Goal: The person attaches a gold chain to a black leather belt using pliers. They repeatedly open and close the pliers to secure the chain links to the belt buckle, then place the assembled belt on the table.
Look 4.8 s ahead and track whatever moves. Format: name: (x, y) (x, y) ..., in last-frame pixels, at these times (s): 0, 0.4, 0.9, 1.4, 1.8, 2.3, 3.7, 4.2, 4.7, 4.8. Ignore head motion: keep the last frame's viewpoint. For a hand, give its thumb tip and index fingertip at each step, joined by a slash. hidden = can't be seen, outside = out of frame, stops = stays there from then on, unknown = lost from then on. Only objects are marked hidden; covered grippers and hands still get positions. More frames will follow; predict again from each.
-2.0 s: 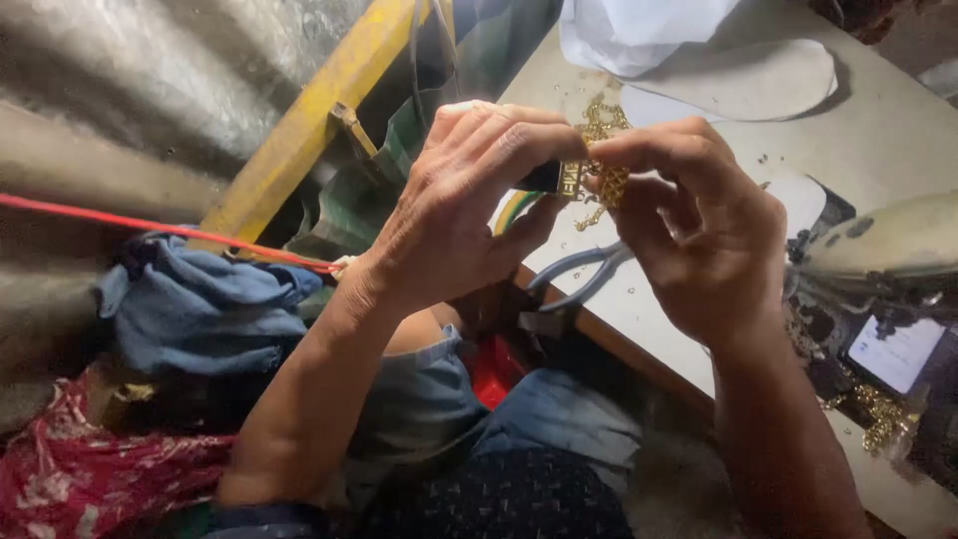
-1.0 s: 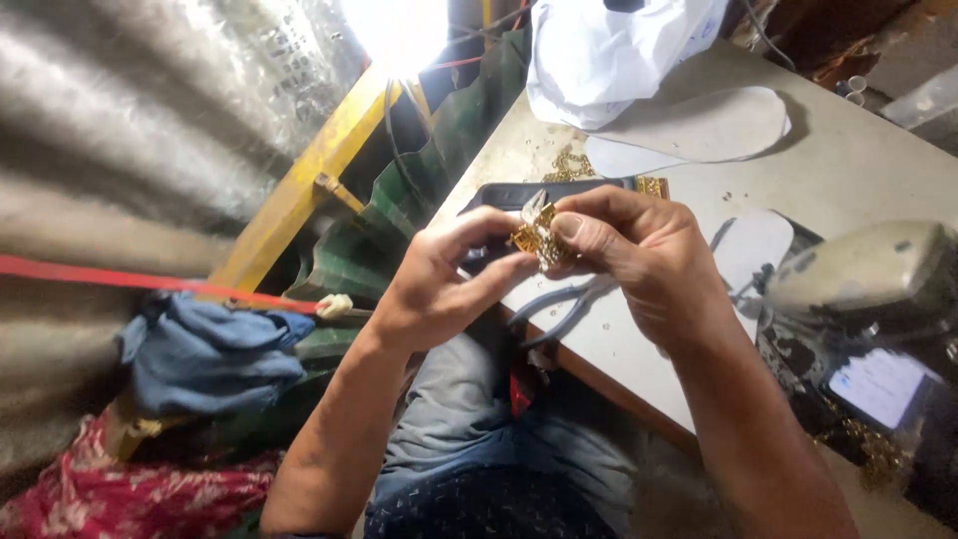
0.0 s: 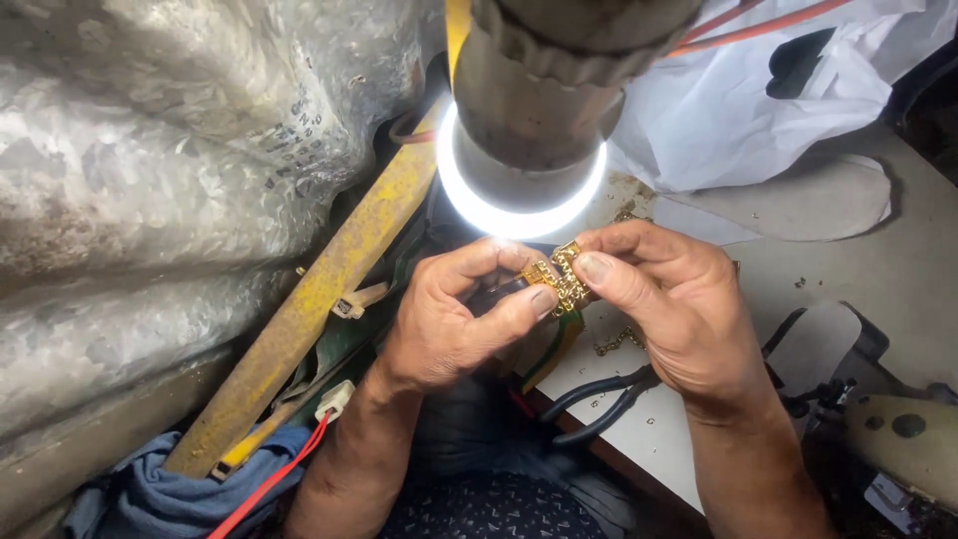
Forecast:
black leather belt with gold ends: (501, 292) (500, 280) (507, 287) (505, 290) (504, 293) (505, 289) (501, 298) (497, 297) (665, 276) (666, 276)
left hand: (546, 297)/(550, 282) (543, 284)/(553, 253) (551, 300)/(562, 262) (557, 301)/(562, 289) (555, 299)/(556, 289) (549, 294)/(553, 289) (546, 287)/(547, 281) (542, 297)/(546, 283) (542, 278)/(541, 277) (545, 279)/(546, 273)
right hand: (586, 265)/(576, 254) (580, 260)/(571, 247) (593, 266)/(580, 251) (589, 270)/(577, 263) (583, 294)/(576, 281) (586, 290)/(575, 278) (570, 287)/(564, 275) (584, 285)/(567, 269) (576, 275)/(566, 265) (577, 281)/(568, 270)

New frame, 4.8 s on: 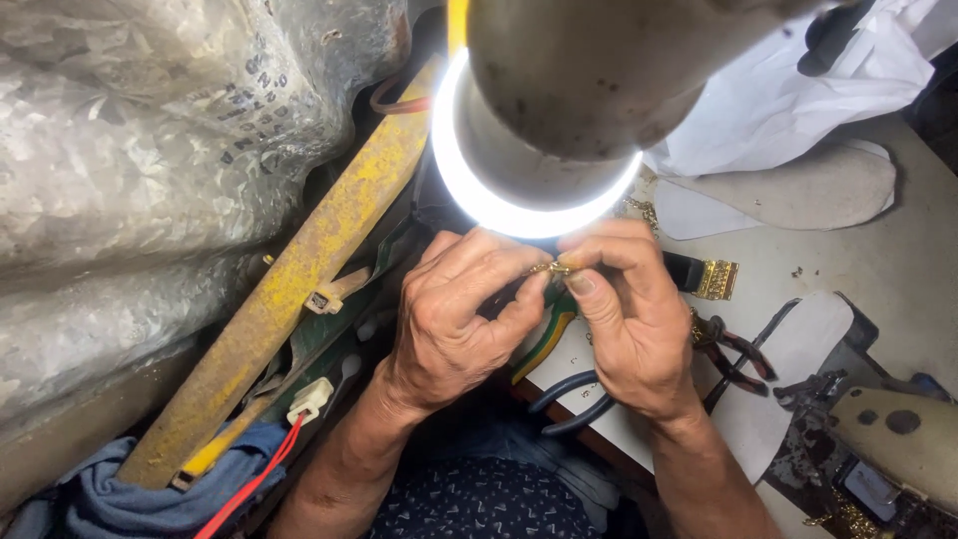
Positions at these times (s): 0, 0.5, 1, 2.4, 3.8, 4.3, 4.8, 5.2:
black leather belt with gold ends: (677, 271) (531, 245) (526, 246) (514, 296) (520, 300) (516, 307) (522, 311) (531, 313)
gold chain buckle piece: (558, 269) (590, 280) (604, 313) (592, 308) (596, 305) (592, 302) (598, 310) (612, 309)
left hand: (544, 272)/(546, 265) (570, 300)/(570, 270) (550, 346)/(574, 287) (564, 295)/(571, 292) (573, 300)/(573, 292) (579, 315)/(564, 317) (575, 314)/(579, 302) (590, 320)/(585, 309)
right hand: (579, 274)/(568, 261) (603, 292)/(602, 274) (625, 311)/(629, 288) (614, 303)/(616, 283) (607, 307)/(586, 306) (606, 312)/(591, 297) (615, 320)/(592, 311) (625, 321)/(605, 303)

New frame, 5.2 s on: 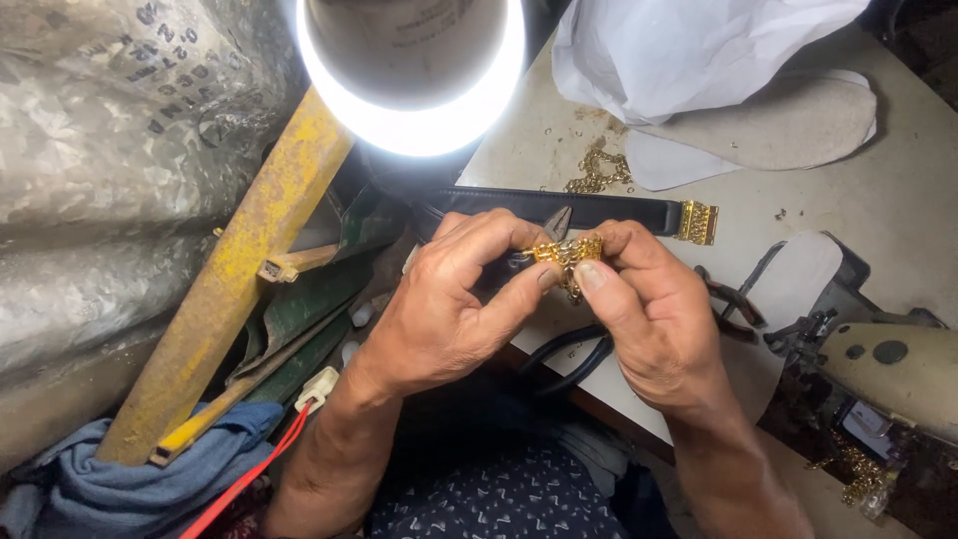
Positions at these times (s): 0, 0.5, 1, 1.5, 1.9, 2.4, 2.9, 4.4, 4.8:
black leather belt with gold ends: (494, 269) (488, 271) (464, 208) (466, 207) (477, 248) (467, 209) (463, 216) (453, 214) (447, 212)
gold chain buckle piece: (575, 258) (566, 266) (574, 272) (564, 269) (564, 254) (571, 281) (580, 289) (570, 283) (573, 275)
left hand: (550, 268)/(546, 259) (544, 273)/(550, 261) (547, 265)/(549, 273) (541, 256)/(535, 279) (520, 242)/(506, 196) (553, 305)/(552, 231) (568, 311)/(563, 233) (550, 297)/(545, 283) (551, 290)/(544, 275)
right hand: (590, 269)/(571, 255) (581, 271)/(560, 265) (591, 275)/(566, 267) (580, 266)/(564, 272) (576, 253)/(576, 265) (584, 284)/(575, 283) (589, 293)/(577, 291) (568, 298)/(577, 281) (587, 291)/(577, 283)

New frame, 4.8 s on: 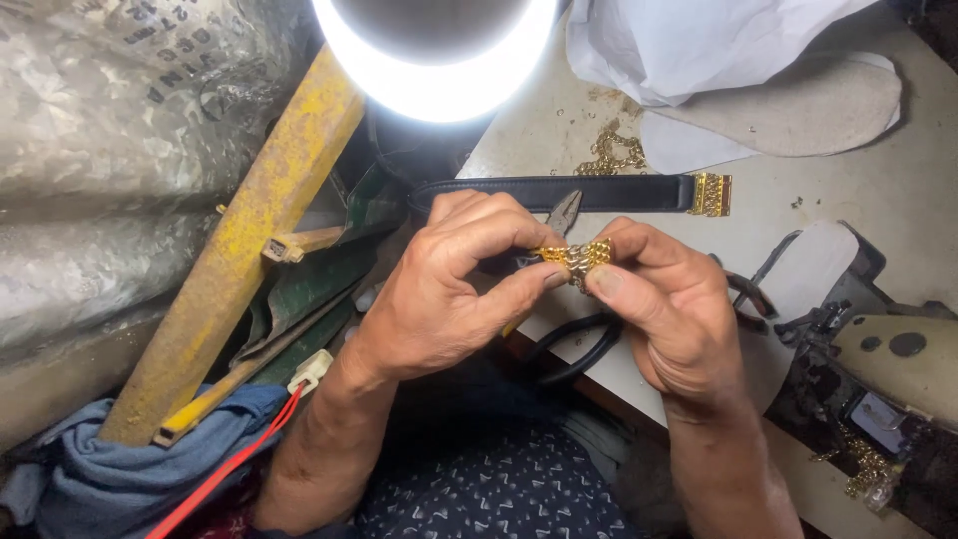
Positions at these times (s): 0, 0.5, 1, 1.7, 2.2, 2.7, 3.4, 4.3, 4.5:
black leather belt with gold ends: (457, 192) (507, 215) (604, 245) (750, 327) (720, 303) (664, 292) (442, 254) (438, 235) (438, 224)
gold chain buckle piece: (585, 259) (671, 226) (768, 259) (827, 322) (812, 294) (789, 299) (572, 239) (550, 226) (540, 217)
needle-nose pliers with red and black handles: (744, 296) hidden hidden hidden (735, 385) (719, 443) (390, 449) (392, 363) (397, 357)
left hand: (563, 273)/(556, 258) (606, 366)/(577, 360) (675, 363)/(681, 371) (658, 313)/(679, 297) (674, 399)/(672, 375) (665, 455)/(663, 453) (423, 436)/(394, 447) (420, 365)/(384, 379) (427, 359)/(381, 385)
right hand: (599, 275)/(589, 267) (679, 241)/(669, 220) (777, 278)/(764, 262) (831, 343)/(812, 331) (829, 317)/(798, 295) (788, 313)/(789, 323) (575, 266)/(565, 247) (560, 238)/(552, 250) (551, 224)/(538, 233)

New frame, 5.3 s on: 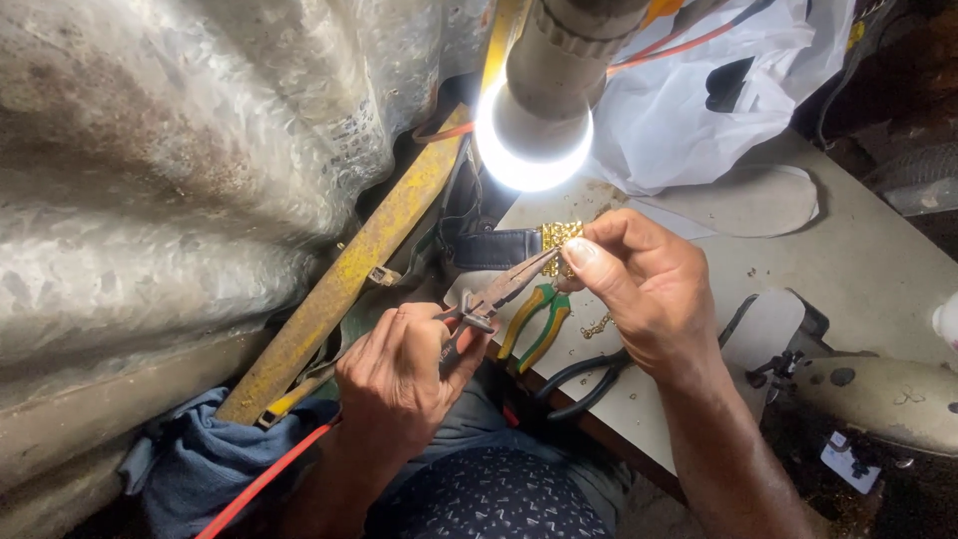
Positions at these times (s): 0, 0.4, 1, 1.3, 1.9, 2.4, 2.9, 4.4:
black leather belt with gold ends: (491, 249) (494, 254) (499, 260) (497, 261) (497, 267) (496, 265) (518, 269) (494, 251)
gold chain buckle piece: (566, 244) (565, 248) (572, 259) (575, 258) (574, 268) (579, 265) (623, 279) (593, 301)
needle-nose pliers with red and black handles: (477, 310) (477, 312) (490, 326) (493, 324) (500, 332) (503, 327) (492, 397) (468, 289)
left hand: (485, 329)/(446, 334) (471, 324)/(450, 301) (479, 343)/(479, 335) (470, 341)/(479, 322) (476, 353)/(490, 341) (487, 350)/(490, 348) (545, 386)/(546, 407) (528, 264)/(532, 268)
right hand: (573, 249)/(570, 261) (571, 258)/(573, 274) (581, 267)/(570, 273) (577, 274)/(566, 267) (583, 275)/(575, 277) (584, 272)/(584, 276) (637, 282)/(627, 286) (604, 306)/(598, 304)

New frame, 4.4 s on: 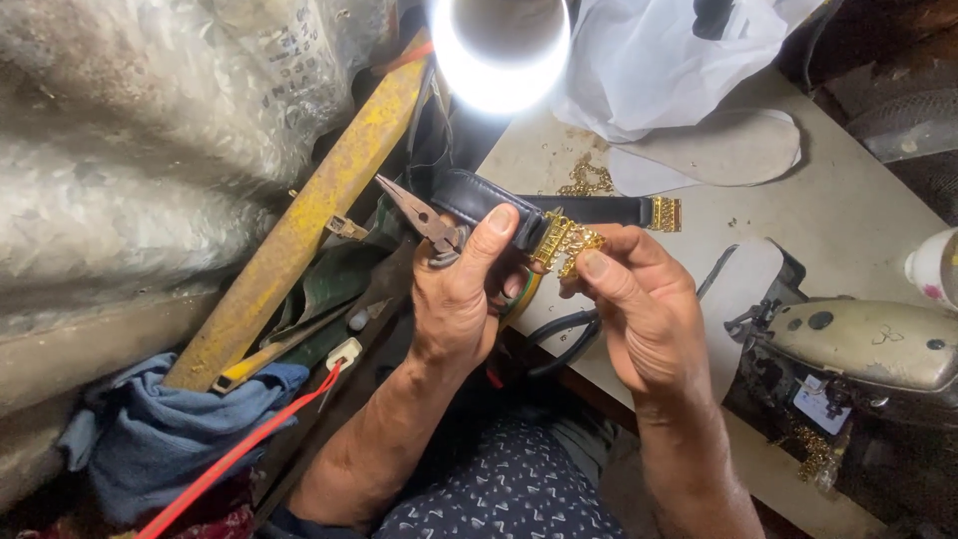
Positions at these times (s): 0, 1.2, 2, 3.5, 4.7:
gold chain buckle piece: (578, 249) (580, 250) (579, 254) (583, 268) (575, 275)
needle-nose pliers with red and black handles: (445, 240) (455, 238) (463, 255) stops
left hand: (509, 210)/(513, 216) (523, 212)/(530, 232) (531, 233)/(527, 237) (522, 230)/(521, 245) (526, 232)/(520, 232)
right hand: (589, 253)/(583, 252) (582, 256)/(588, 225) (583, 265)/(586, 238) (591, 285)/(574, 262) (568, 288)/(572, 268)

